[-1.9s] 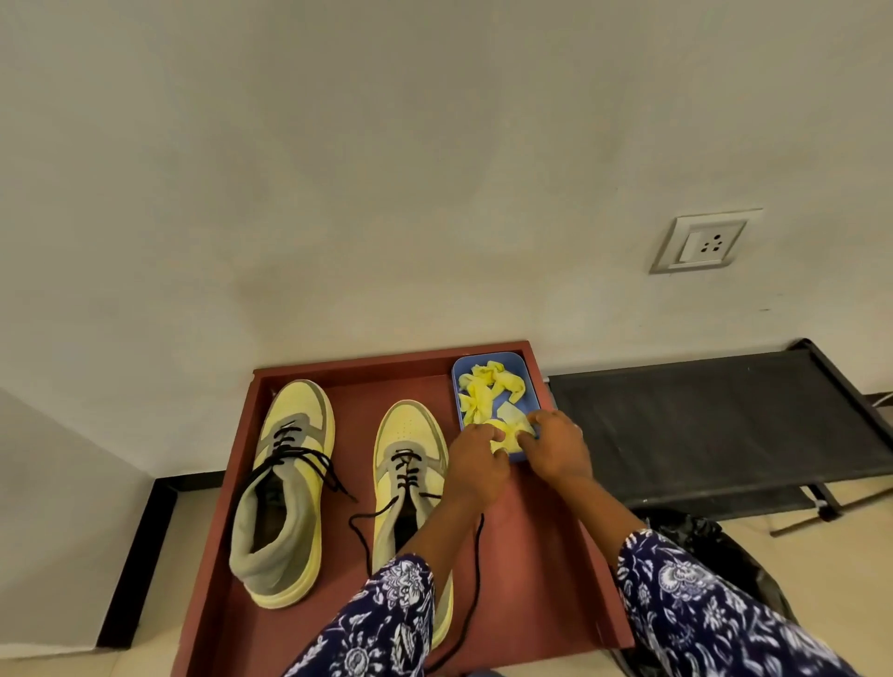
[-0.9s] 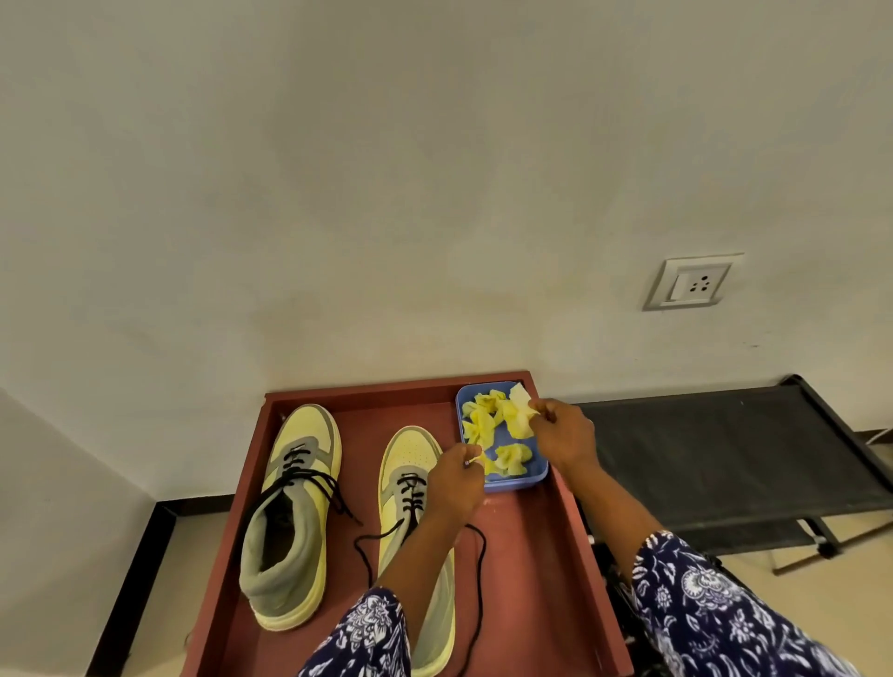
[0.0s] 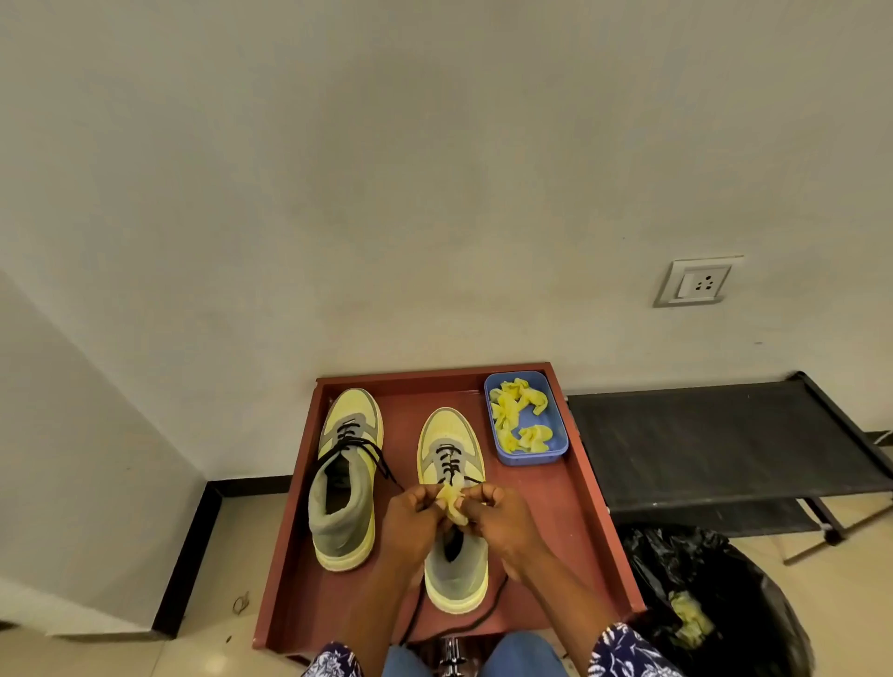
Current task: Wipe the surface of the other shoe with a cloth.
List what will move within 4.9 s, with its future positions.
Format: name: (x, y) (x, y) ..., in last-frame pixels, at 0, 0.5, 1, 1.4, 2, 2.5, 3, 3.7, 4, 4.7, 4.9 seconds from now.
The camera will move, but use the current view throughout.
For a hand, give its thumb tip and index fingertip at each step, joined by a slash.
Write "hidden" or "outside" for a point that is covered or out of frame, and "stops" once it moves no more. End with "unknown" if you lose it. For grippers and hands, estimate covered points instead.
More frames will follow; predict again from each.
small crumpled yellow cloth: (451, 504) (497, 528) (490, 552) (476, 488) (477, 551) (470, 494) (475, 543) (470, 553) (511, 548) (499, 549) (475, 548)
left hand: (441, 504)/(452, 497) (437, 541)/(428, 532) (433, 542)/(425, 521) (431, 531)/(430, 519) (427, 540)/(424, 521) (429, 540)/(425, 521) (426, 546)/(424, 522) (427, 542)/(422, 520) (436, 528)/(426, 512) (473, 551)/(461, 537) (460, 549)/(457, 511)
right hand: (456, 502)/(451, 505) (507, 528)/(506, 542) (481, 567)/(483, 557) (483, 495)/(475, 479) (476, 570)/(475, 544) (480, 506)/(470, 490) (474, 553)/(473, 533) (475, 568)/(468, 544) (517, 561)/(512, 541) (495, 557)/(498, 536) (463, 576)/(469, 543)

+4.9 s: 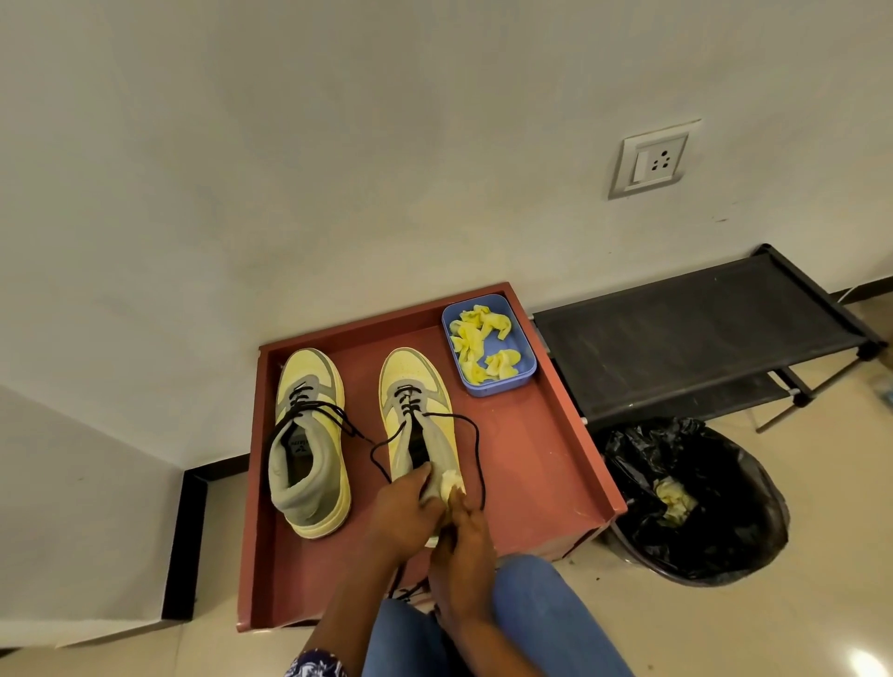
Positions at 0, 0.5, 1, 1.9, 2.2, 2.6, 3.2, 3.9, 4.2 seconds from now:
yellow and grey sneaker with black laces: (421, 442) (419, 443) (417, 443) (418, 446) (417, 445) (418, 448) (417, 448) (403, 444) (401, 444)
small crumpled yellow cloth: (451, 487) (445, 454) (445, 437) (436, 436) (439, 455) (464, 516) (454, 502) (455, 495) (457, 492)
left hand: (435, 491)/(428, 454) (426, 498)/(431, 460) (427, 492)/(434, 460) (423, 493)/(434, 461) (424, 490)/(435, 461) (440, 493)/(434, 465) (429, 493)/(424, 477) (432, 481)/(432, 465) (432, 481)/(431, 466)
right hand: (441, 516)/(444, 483) (455, 467)/(448, 446) (443, 436)/(441, 422) (448, 442)/(443, 432) (455, 471)/(448, 459) (482, 526)/(459, 523) (449, 526)/(444, 499) (447, 518)/(448, 500) (450, 514)/(452, 497)

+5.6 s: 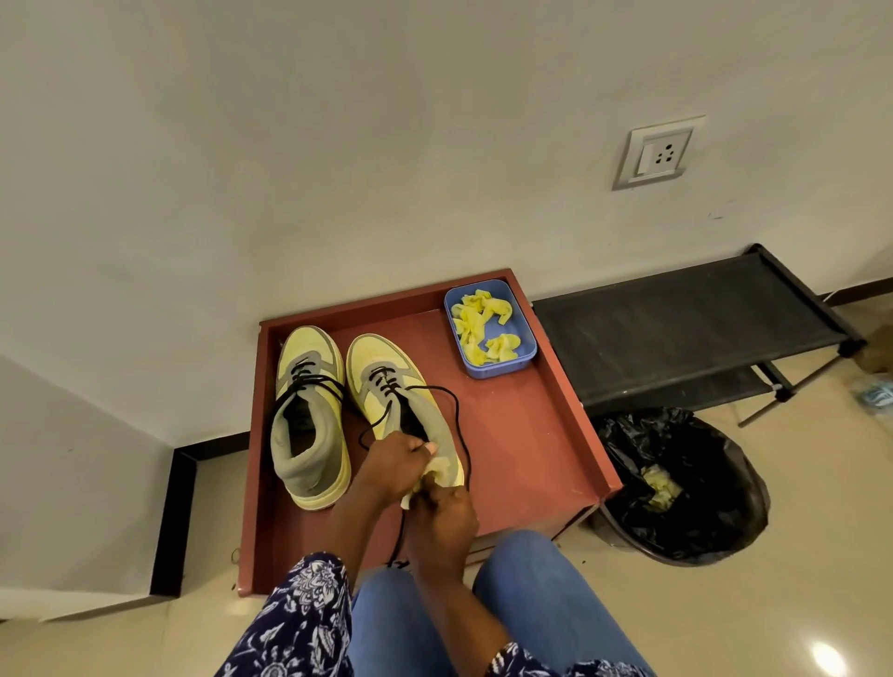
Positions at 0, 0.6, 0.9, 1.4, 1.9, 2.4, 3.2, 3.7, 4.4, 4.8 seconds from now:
yellow and grey sneaker with black laces: (405, 416) (402, 418) (399, 419) (398, 418) (402, 419) (403, 416) (420, 424) stops
small crumpled yellow cloth: (435, 473) (437, 468) (456, 458) (452, 464) (460, 461) (433, 507) (450, 497) (455, 454) (453, 474) (453, 418)
left hand: (433, 442)/(420, 471) (433, 443)/(415, 470) (431, 441)/(411, 470) (433, 442)/(418, 471) (432, 440)/(423, 469) (431, 441)/(429, 450) (423, 458)/(412, 453) (392, 450)/(390, 431) (396, 445)/(396, 431) (399, 445)/(400, 436)
right hand: (425, 483)/(421, 482) (435, 478)/(429, 471) (457, 468)/(459, 454) (443, 473)/(446, 459) (469, 467)/(461, 450) (445, 502)/(444, 493) (454, 503)/(436, 494) (460, 475)/(448, 449) (453, 489)/(444, 462) (454, 429)/(447, 405)

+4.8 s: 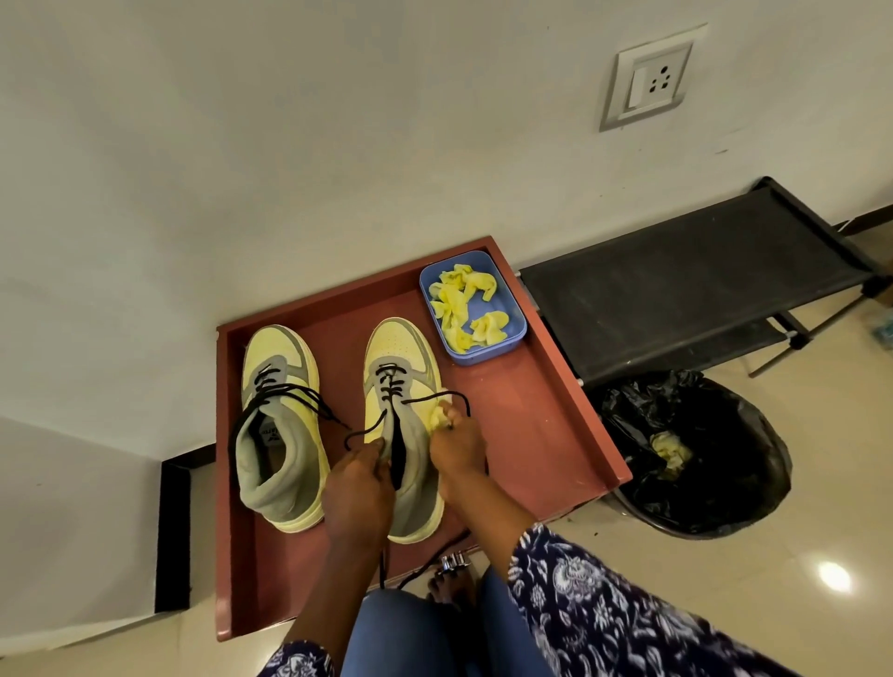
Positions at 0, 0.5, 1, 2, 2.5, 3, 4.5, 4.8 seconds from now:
yellow and grey sneaker with black laces: (403, 429) (400, 428) (399, 427) (398, 427) (395, 451) stops
small crumpled yellow cloth: (440, 416) (418, 421) (424, 379) (423, 411) (454, 352) (434, 421) (446, 424) (443, 458)
left hand: (380, 455)/(382, 443) (380, 454)/(382, 439) (381, 458)/(383, 438) (380, 453)/(383, 439) (354, 480)/(359, 461) (364, 477)/(366, 454) (363, 477)/(381, 436) (364, 472)/(382, 437)
right hand: (441, 429)/(431, 402) (422, 434)/(408, 408) (432, 401)/(418, 369) (441, 423)/(419, 395) (468, 357)/(452, 338) (431, 440)/(432, 417) (456, 423)/(447, 406) (452, 457)/(441, 440)

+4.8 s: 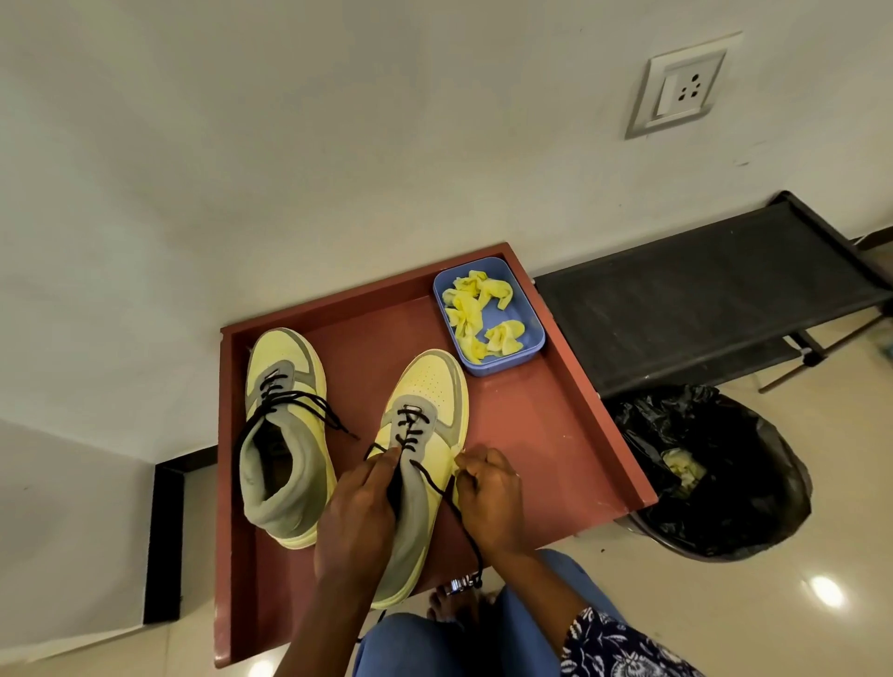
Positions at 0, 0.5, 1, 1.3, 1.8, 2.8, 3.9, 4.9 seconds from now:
small crumpled yellow cloth: (456, 473) (459, 387) (449, 440) (459, 422) (460, 378) (458, 393) (467, 395) (472, 394)
right hand: (466, 473)/(455, 454) (466, 397)/(460, 379) (458, 453)/(447, 428) (463, 428)/(461, 410) (468, 395)/(461, 378) (453, 414)/(455, 392) (475, 407)/(468, 384) (480, 407)/(473, 386)

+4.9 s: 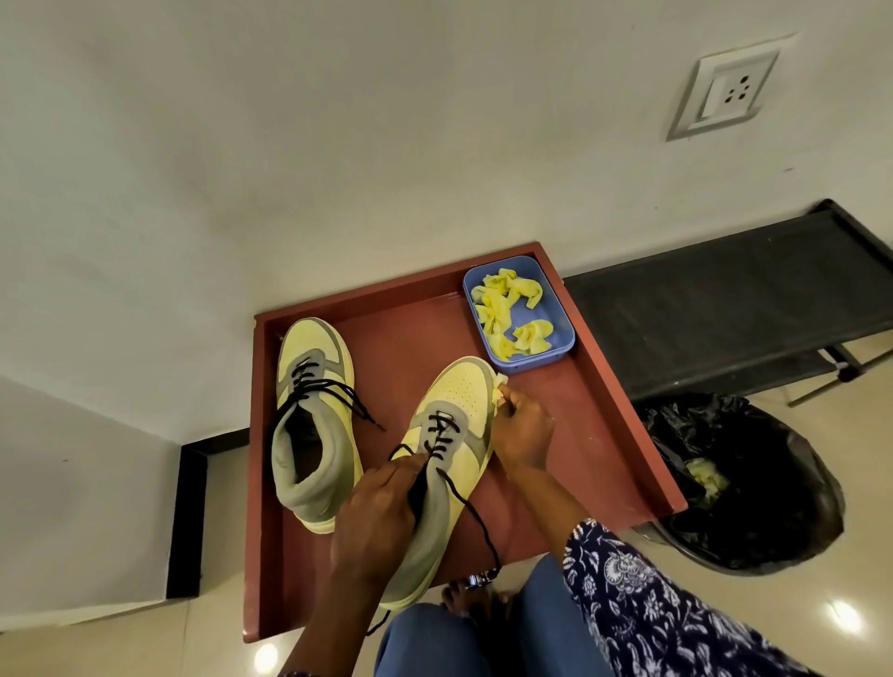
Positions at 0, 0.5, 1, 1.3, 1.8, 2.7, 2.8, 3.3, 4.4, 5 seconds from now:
small crumpled yellow cloth: (500, 391) (466, 451) (480, 362) (434, 383) (415, 427) (421, 423) (424, 421) (418, 415) (419, 416) (453, 381)
right hand: (507, 404)/(501, 383) (463, 467)/(455, 439) (489, 374)/(478, 361) (454, 393)/(437, 371) (433, 420)/(414, 423) (426, 410)/(413, 417) (432, 409)/(417, 418) (420, 400)/(414, 409) (435, 404)/(414, 409) (467, 398)/(455, 378)

